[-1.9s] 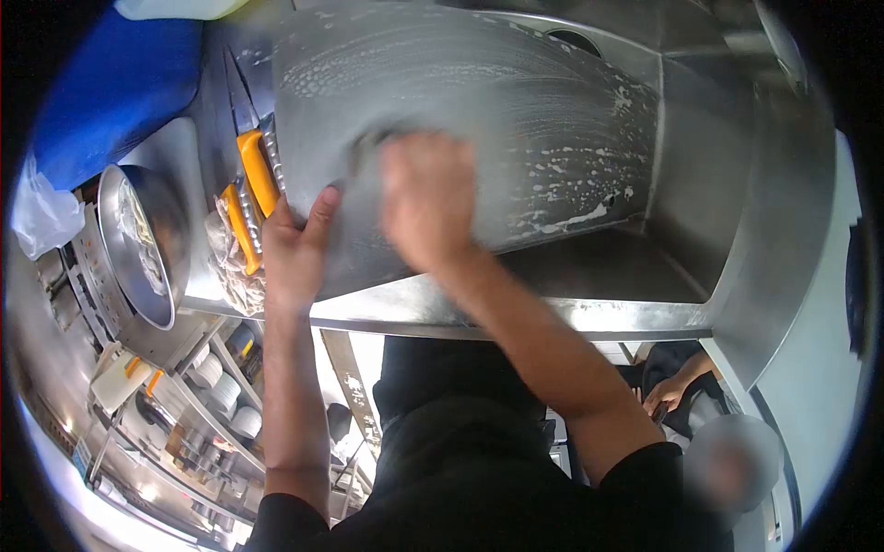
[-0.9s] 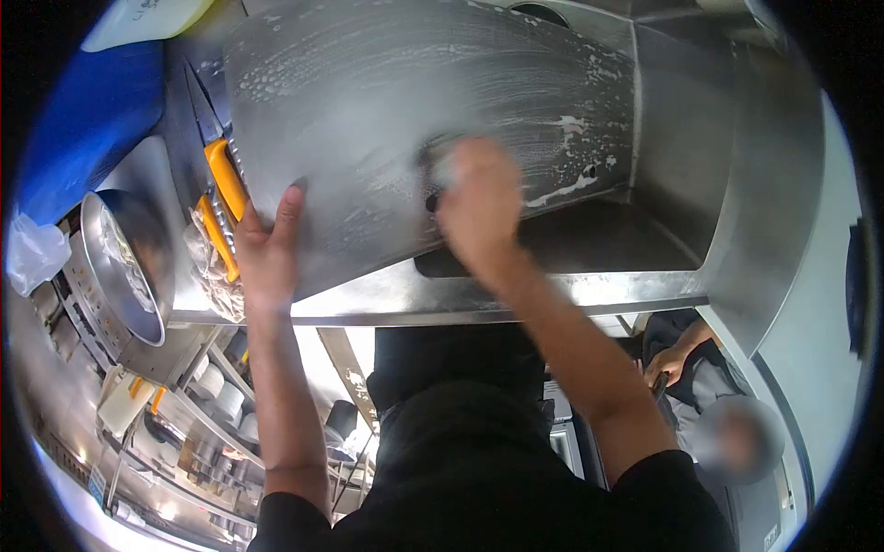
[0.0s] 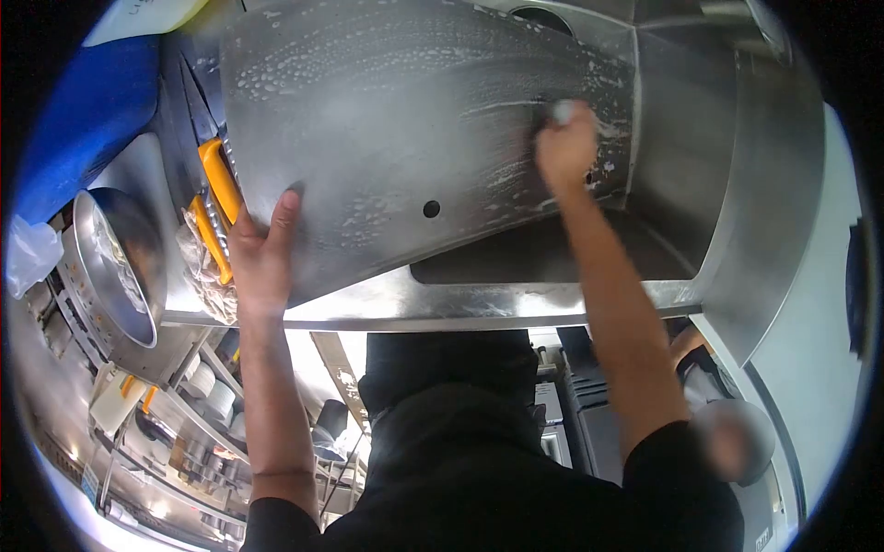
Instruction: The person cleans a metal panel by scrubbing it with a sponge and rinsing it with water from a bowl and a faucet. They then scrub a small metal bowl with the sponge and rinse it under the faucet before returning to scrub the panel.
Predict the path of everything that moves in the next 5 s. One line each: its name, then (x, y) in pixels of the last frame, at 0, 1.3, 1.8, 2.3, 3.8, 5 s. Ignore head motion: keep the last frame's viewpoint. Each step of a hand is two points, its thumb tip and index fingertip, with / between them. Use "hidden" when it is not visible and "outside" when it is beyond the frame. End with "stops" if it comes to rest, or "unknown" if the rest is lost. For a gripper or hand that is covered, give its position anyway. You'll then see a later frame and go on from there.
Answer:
soapy scouring sponge: (562, 113) (583, 141) (520, 164) (516, 177) (482, 178) hidden
large steel panel with a hole: (409, 131) (412, 131) (412, 131) (412, 129) (412, 131) (426, 113)
right hand: (552, 128)/(564, 108) (579, 156)/(588, 135) (523, 180)/(531, 146) (521, 190)/(522, 159) (487, 199)/(486, 164) unknown

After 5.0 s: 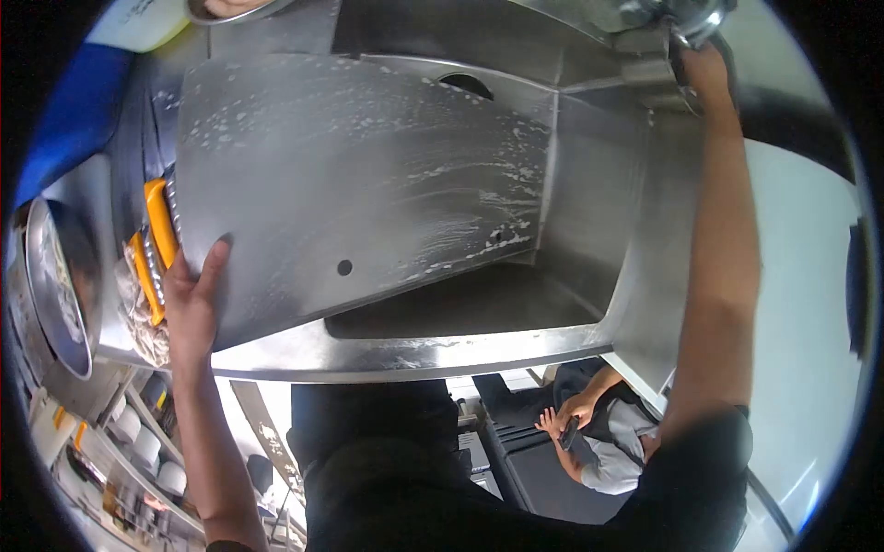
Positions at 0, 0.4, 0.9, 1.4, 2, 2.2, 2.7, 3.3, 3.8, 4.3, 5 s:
soapy scouring sponge: hidden hidden (547, 133) (470, 150) (322, 107) (508, 113) (344, 163) (502, 189) (447, 218) (281, 190) (220, 163)
large steel panel with a hole: (345, 179) (340, 179) (330, 179) (332, 179) (330, 177) (329, 177) (338, 179) (327, 180) (325, 184) (331, 186) (343, 186)
left hand: (221, 245)/(219, 234) (220, 243)/(219, 233) (222, 243)/(220, 234) (223, 243)/(221, 235) (224, 239)/(221, 237) (223, 245)/(221, 240) (223, 243)/(223, 235) (224, 246)/(221, 244) (221, 244)/(224, 240) (211, 240)/(223, 253) (204, 235)/(215, 240)
right hand: (682, 40)/(694, 41) (674, 38)/(686, 41) (537, 133)/(558, 128) (467, 159)/(478, 142) (342, 122)/(351, 91) (500, 118)/(514, 107) (353, 188)/(353, 136) (497, 188)/(503, 189) (451, 234)/(452, 203) (314, 211)/(301, 173) (242, 192)/(227, 155)

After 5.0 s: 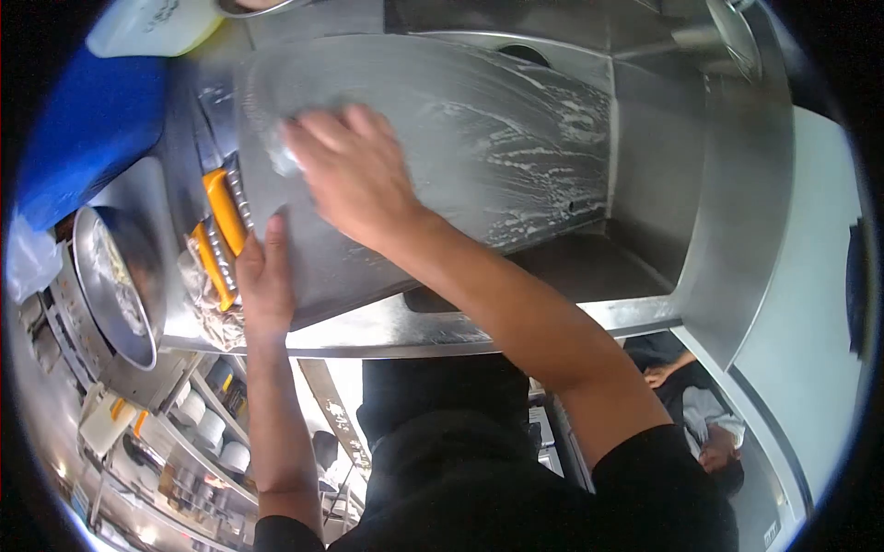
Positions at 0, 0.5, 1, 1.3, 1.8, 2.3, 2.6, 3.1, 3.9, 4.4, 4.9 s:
soapy scouring sponge: (286, 146) (545, 200) (543, 243) (500, 253) (517, 253) (368, 281) (386, 297) (306, 325) (352, 309) (466, 267) (593, 222)
large steel panel with a hole: (414, 160) (418, 160) (412, 165) (410, 167) (404, 168) (361, 174) (349, 183) (352, 187) (375, 182) (404, 175) (407, 177)
left hand: (274, 218)/(285, 223) (279, 214)/(290, 235) (279, 218)/(290, 225) (279, 213)/(289, 213) (278, 218)/(291, 241) (281, 218)/(294, 241) (279, 221)/(292, 223) (279, 220)/(287, 233) (281, 220)/(292, 232) (278, 221)/(291, 235) (272, 224)/(284, 231)
right hand: (312, 173)/(292, 138) (547, 216)/(550, 199) (567, 245)/(538, 234) (525, 254)/(497, 252) (539, 259)/(518, 254) (394, 280)/(366, 256) (417, 307)/(385, 271) (329, 319)/(304, 311) (386, 313)/(361, 299) (492, 270)/(466, 253) (607, 226)/(595, 218)

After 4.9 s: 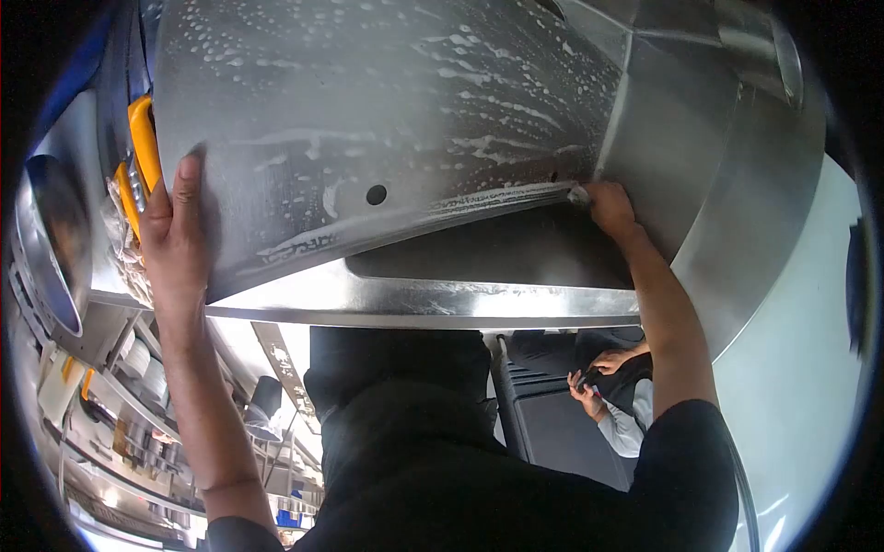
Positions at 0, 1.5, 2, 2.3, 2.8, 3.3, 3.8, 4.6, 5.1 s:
soapy scouring sponge: (579, 195) (555, 192) (585, 175) (601, 146) (599, 68) (546, 48) (520, 69) (610, 120) (605, 80)
large steel panel with a hole: (370, 105) (380, 96) (386, 96) (391, 89) (377, 85) (385, 92) (381, 90) stops
left hand: (186, 161)/(205, 168) (187, 164)/(202, 162) (196, 175)/(201, 172) (238, 177)/(189, 151) (236, 179)/(197, 154) (232, 183)/(191, 155) stops
right hand: (594, 203)/(581, 191) (567, 206)/(560, 192) (583, 175)/(586, 174) (586, 141)/(595, 142) (579, 72)/(601, 59) (537, 62)/(562, 42) (513, 83)/(532, 62) (599, 118)/(621, 119) (591, 83)/(610, 79)

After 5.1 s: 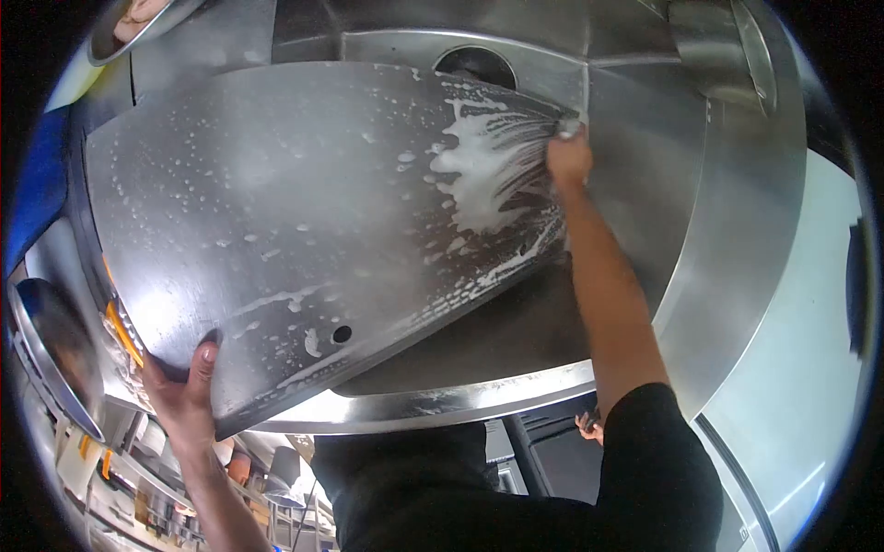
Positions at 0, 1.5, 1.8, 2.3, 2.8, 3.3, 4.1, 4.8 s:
soapy scouring sponge: (568, 128) (517, 104) (582, 124) (574, 155) (536, 111) (440, 89) (569, 144) (503, 165)
right hand: (554, 135)/(573, 125) (514, 118)/(534, 93) (569, 134)/(588, 124) (562, 164)/(582, 149) (521, 125)/(545, 103) (435, 117)/(453, 85) (555, 154)/(573, 143) (490, 182)/(515, 158)

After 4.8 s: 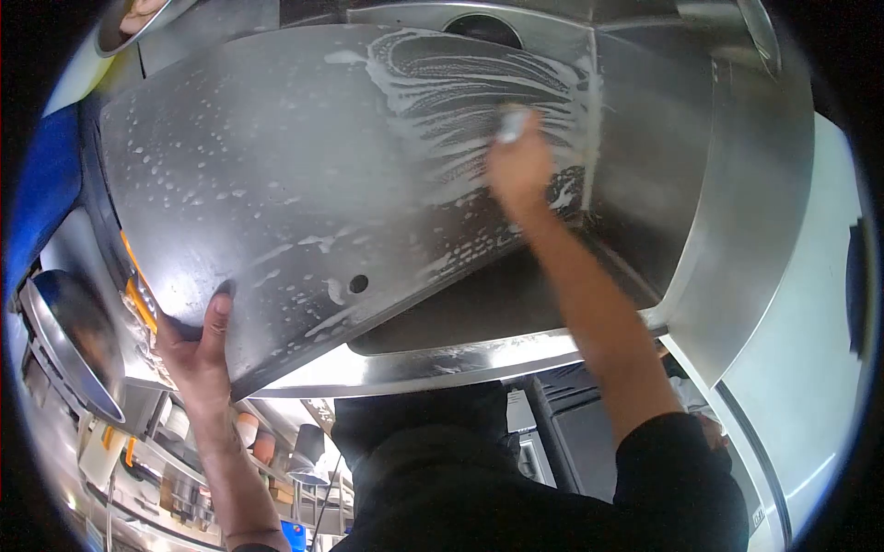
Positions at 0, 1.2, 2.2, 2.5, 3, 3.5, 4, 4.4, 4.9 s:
soapy scouring sponge: (511, 124) (551, 187) (525, 215) (528, 206) (559, 192) (567, 199) (565, 154) (367, 164) (424, 35)
right hand: (499, 141)/(523, 117) (548, 198)/(565, 181) (527, 231)/(532, 214) (524, 220)/(539, 201) (551, 194)/(561, 176) (556, 204)/(568, 185) (556, 162)/(577, 145) (370, 192)/(369, 153) (407, 53)/(432, 21)

